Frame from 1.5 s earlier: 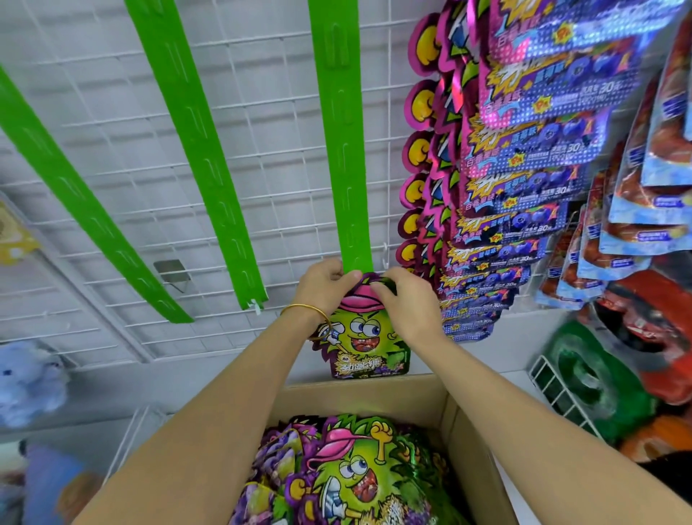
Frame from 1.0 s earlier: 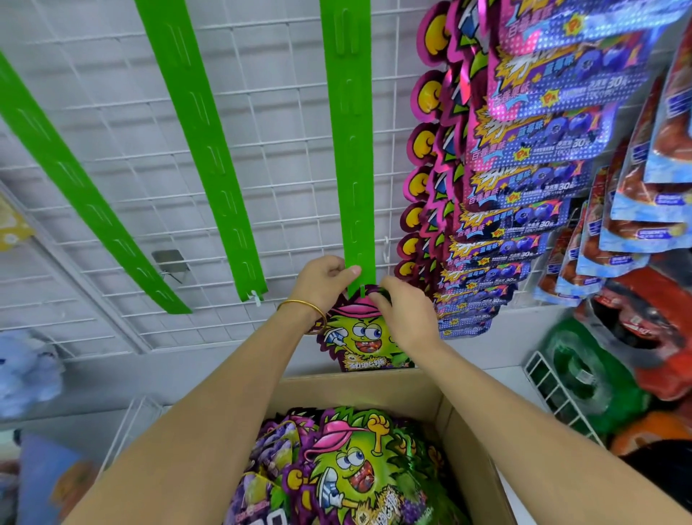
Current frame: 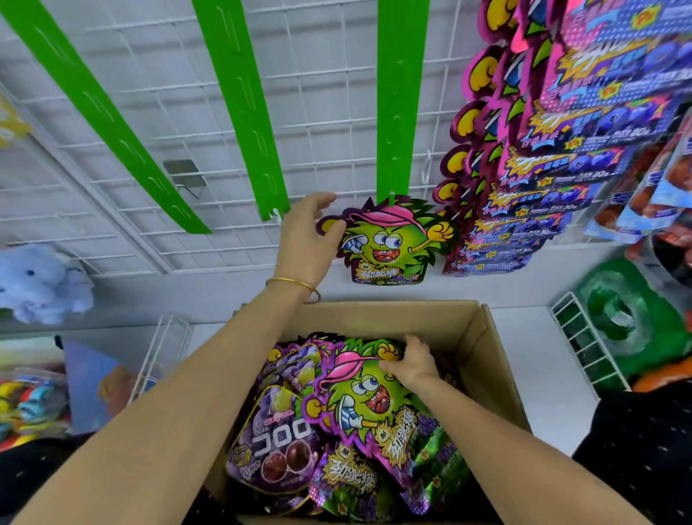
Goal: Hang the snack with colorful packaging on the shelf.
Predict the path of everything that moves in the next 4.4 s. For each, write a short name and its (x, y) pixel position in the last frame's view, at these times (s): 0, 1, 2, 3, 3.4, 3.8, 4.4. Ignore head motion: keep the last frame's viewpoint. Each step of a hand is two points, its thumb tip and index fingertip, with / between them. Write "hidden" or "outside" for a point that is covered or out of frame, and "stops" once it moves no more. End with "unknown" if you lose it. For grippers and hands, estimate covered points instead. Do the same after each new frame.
green monster candy packet: (373, 403) (366, 407) (402, 234) (401, 220) (387, 219) (385, 245) (385, 245)
green monster candy packet: hidden hidden (388, 406) (388, 406) (388, 406) (388, 406) (383, 427)
left hand: (341, 219)/(335, 195) (325, 336)/(321, 318) (379, 145)/(363, 129) (393, 142)/(383, 150) (342, 214)/(339, 179) (304, 320)/(312, 297) (331, 341)/(333, 316)
right hand: (375, 362)/(402, 342) (388, 379)/(411, 354) (403, 193)/(404, 202) (401, 179)/(420, 186) (415, 236)/(425, 211) (378, 404)/(383, 346) (385, 374)/(388, 362)

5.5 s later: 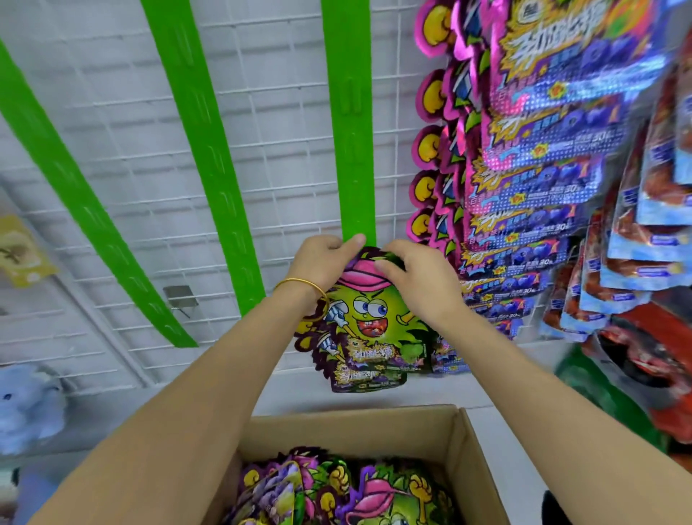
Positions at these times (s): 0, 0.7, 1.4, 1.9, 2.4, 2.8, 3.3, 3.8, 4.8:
green monster candy packet: (371, 314) (361, 312) (365, 365) stops
green monster candy packet: (391, 509) (391, 509) (391, 509) outside outside (336, 468) (364, 323) (366, 285) (363, 293)
left hand: (364, 233)/(346, 263) (359, 229)/(351, 258) (302, 389)/(309, 353) (298, 449)/(308, 427) (323, 479)/(320, 450) (330, 420)/(327, 423) (354, 214)/(349, 231) (362, 195)/(363, 218) (355, 197)/(351, 212)
right hand: (374, 254)/(376, 250) (363, 252)/(376, 250) (381, 392)/(374, 368) (391, 517)/(408, 456) (377, 462)/(375, 453) (364, 406)/(358, 390) (375, 263)/(382, 273) (374, 210)/(385, 213) (372, 221)/(384, 225)

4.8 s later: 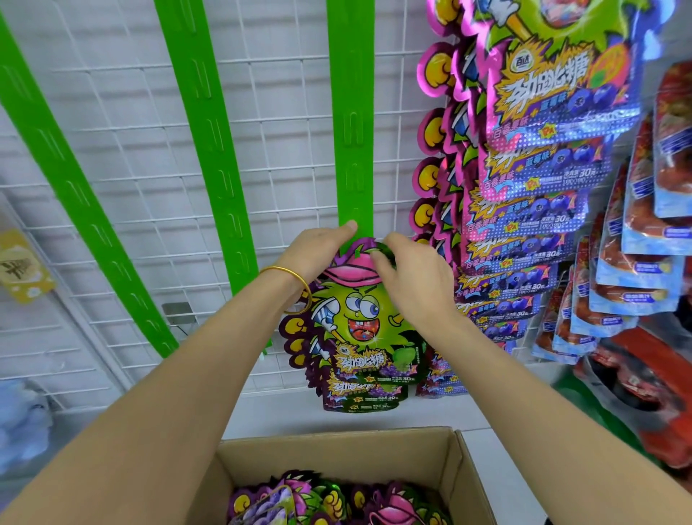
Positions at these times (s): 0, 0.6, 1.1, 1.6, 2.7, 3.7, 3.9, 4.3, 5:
green monster candy packet: (362, 314) (362, 371) stops
green monster candy packet: (400, 509) (400, 509) (400, 509) outside (366, 334) (358, 291) stops
green monster candy packet: hidden hidden hidden hidden hidden hidden (396, 512) (396, 512) outside
left hand: (357, 220)/(352, 235) (312, 397)/(322, 363) (301, 480)/(313, 462) (319, 490)/(326, 466) (359, 192)/(353, 198) (349, 229)/(341, 205) (316, 266)/(308, 222) (270, 468)/(280, 436) (303, 487)/(310, 463)
right hand: (373, 244)/(384, 248) (395, 383)/(388, 365) outside/(371, 471) (391, 520)/(392, 512) (377, 269)/(384, 274) (366, 229)/(382, 218) (388, 257)/(398, 224) (362, 514)/(366, 484) (373, 523)/(376, 514)

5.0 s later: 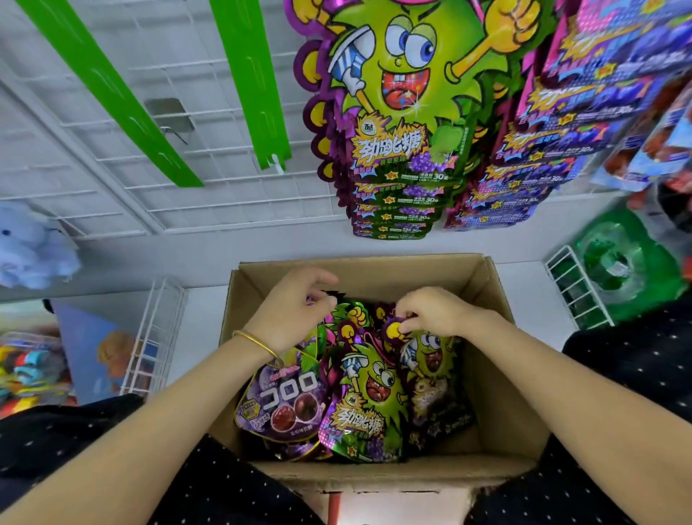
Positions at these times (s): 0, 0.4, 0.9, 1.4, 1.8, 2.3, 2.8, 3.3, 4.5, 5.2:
green monster candy packet: (428, 363) (392, 355) (385, 306) (457, 80) outside outside outside outside (406, 130) (406, 130)
green monster candy packet: (368, 398) (368, 398) (368, 398) hidden hidden hidden hidden hidden (370, 393) (360, 327)
left hand: (336, 295)/(341, 276) (371, 313)/(372, 311) (339, 275)/(348, 271) outside outside outside outside outside (317, 272)/(325, 257) (340, 270)/(326, 290)
right hand: (397, 327)/(399, 321) (368, 277)/(365, 278) (411, 241)/(412, 240) outside outside outside outside outside (358, 339)/(352, 312) (387, 228)/(381, 230)

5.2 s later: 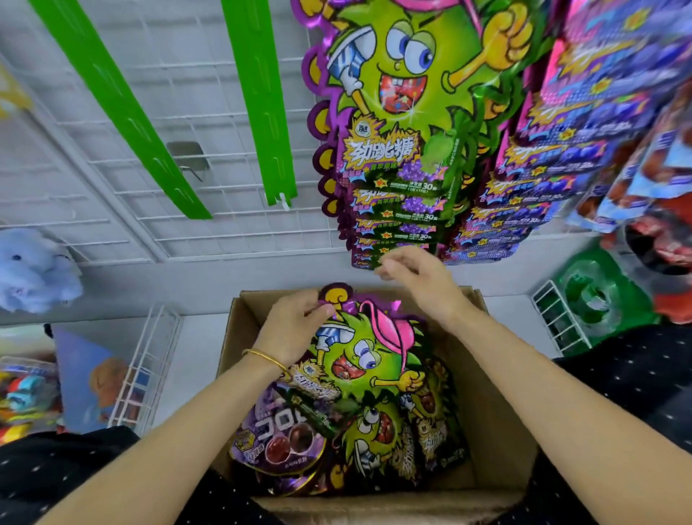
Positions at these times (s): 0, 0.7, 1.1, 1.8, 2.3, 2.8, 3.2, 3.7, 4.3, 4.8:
green monster candy packet: (357, 355) (416, 211) (434, 44) (416, 6) (415, 134) stops
green monster candy packet: (428, 411) (428, 411) (428, 411) (428, 411) (428, 411) (428, 411) (428, 411) (430, 410) (365, 358) (411, 280)
left hand: (340, 300)/(325, 318) outside outside outside outside (326, 304)/(337, 279) (329, 326)/(335, 309) (336, 335)/(342, 319) (348, 322)/(345, 337) (320, 188)/(308, 169)
right hand: (384, 262)/(377, 263) (470, 103)/(502, 108) outside outside outside (398, 327)/(398, 312) (396, 383)/(384, 346) (394, 376)/(409, 381) (398, 282)/(396, 273) (439, 223)/(436, 231)

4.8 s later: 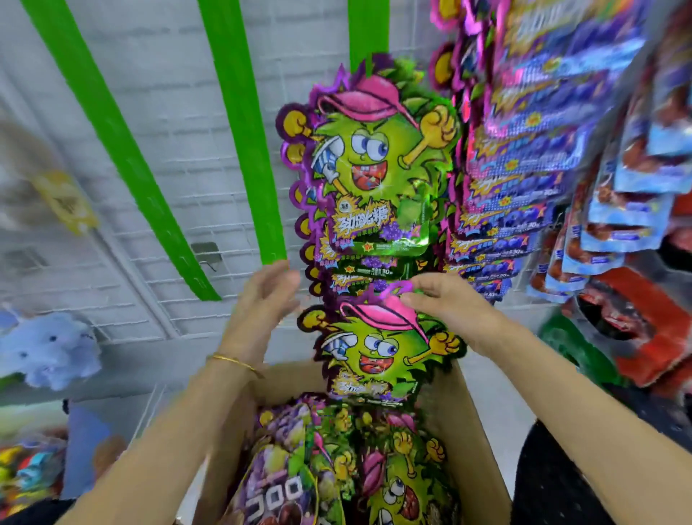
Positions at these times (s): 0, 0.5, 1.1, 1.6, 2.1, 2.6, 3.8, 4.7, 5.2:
green monster candy packet: (376, 346) (411, 112) (401, 37) (384, 71) (384, 86) stops
green monster candy packet: (402, 493) hidden hidden hidden hidden (393, 480) (373, 306) outside outside
left hand: (304, 277)/(296, 261) outside outside outside (335, 213)/(344, 174) (313, 392)/(324, 378) (355, 237)/(358, 204) outside outside
right hand: (399, 299)/(397, 305) (400, 52)/(402, 59) outside (378, 1)/outside (392, 189)/(392, 172) (379, 447)/(369, 412) (379, 253)/(375, 237) outside outside

